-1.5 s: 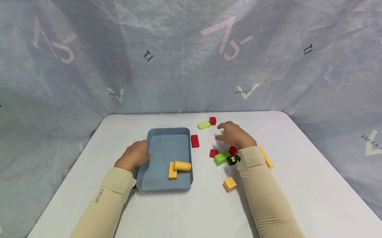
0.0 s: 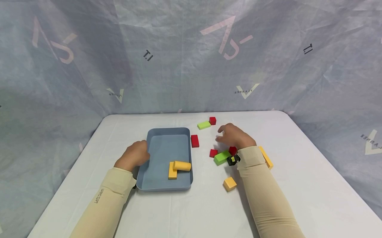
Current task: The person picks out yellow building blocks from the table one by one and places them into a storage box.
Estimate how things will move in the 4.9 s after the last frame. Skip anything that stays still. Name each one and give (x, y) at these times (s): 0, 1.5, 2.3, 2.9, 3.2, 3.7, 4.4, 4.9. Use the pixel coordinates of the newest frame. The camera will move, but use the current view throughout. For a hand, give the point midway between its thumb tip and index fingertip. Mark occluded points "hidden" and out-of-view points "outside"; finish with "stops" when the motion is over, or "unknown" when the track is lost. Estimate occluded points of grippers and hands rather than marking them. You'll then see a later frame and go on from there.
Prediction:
small yellow cube block: hidden hidden (223, 133) (223, 131) (222, 129) (221, 127) (217, 126) (214, 126)
right hand: (218, 137) (220, 137) (220, 138) (220, 134) (219, 132) (217, 130) (212, 129) (209, 128)

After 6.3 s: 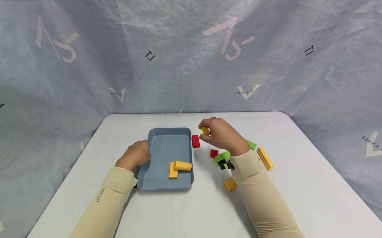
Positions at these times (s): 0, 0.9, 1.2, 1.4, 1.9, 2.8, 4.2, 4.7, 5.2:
small yellow cube block: (205, 131) (200, 134) (198, 136) (197, 137) (191, 142) (187, 146) (184, 152) stops
right hand: (201, 134) (195, 139) (194, 141) (192, 142) (189, 146) (186, 150) (182, 156) (183, 157) (185, 158)

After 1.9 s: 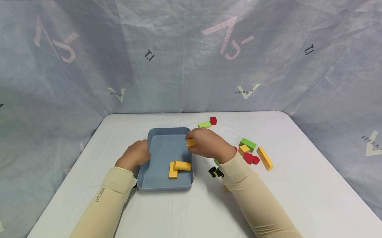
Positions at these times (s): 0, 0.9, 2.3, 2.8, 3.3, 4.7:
small yellow cube block: (191, 142) (187, 146) (184, 151) (184, 153) (184, 154) (185, 157)
right hand: (189, 146) (185, 150) (182, 156) (183, 156) (184, 158) (186, 161)

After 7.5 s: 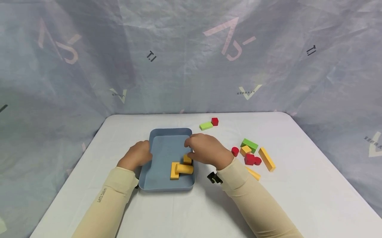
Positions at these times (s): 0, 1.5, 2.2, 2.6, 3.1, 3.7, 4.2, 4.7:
right hand: (188, 153) (200, 158) (216, 155) (226, 148) (237, 144) (242, 147) (243, 149) (243, 151)

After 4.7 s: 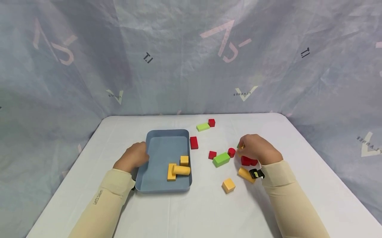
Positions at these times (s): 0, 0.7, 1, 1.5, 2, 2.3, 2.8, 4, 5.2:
small yellow cube block: (241, 151) (242, 151) (241, 151) (241, 151) (240, 150) (240, 150) (241, 147) (237, 143) (226, 138)
right hand: (240, 152) (240, 153) (241, 153) (241, 153) (241, 152) (240, 152) (240, 149) (235, 145) (224, 139)

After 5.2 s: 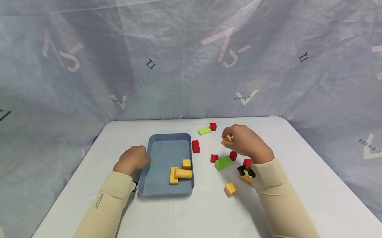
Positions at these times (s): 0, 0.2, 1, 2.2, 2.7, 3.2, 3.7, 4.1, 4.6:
small yellow cube block: (227, 140) (222, 140) (209, 143) (190, 154) (188, 157) (184, 160) (181, 162) stops
right hand: (225, 142) (220, 141) (207, 145) (189, 157) (186, 159) (182, 163) stops

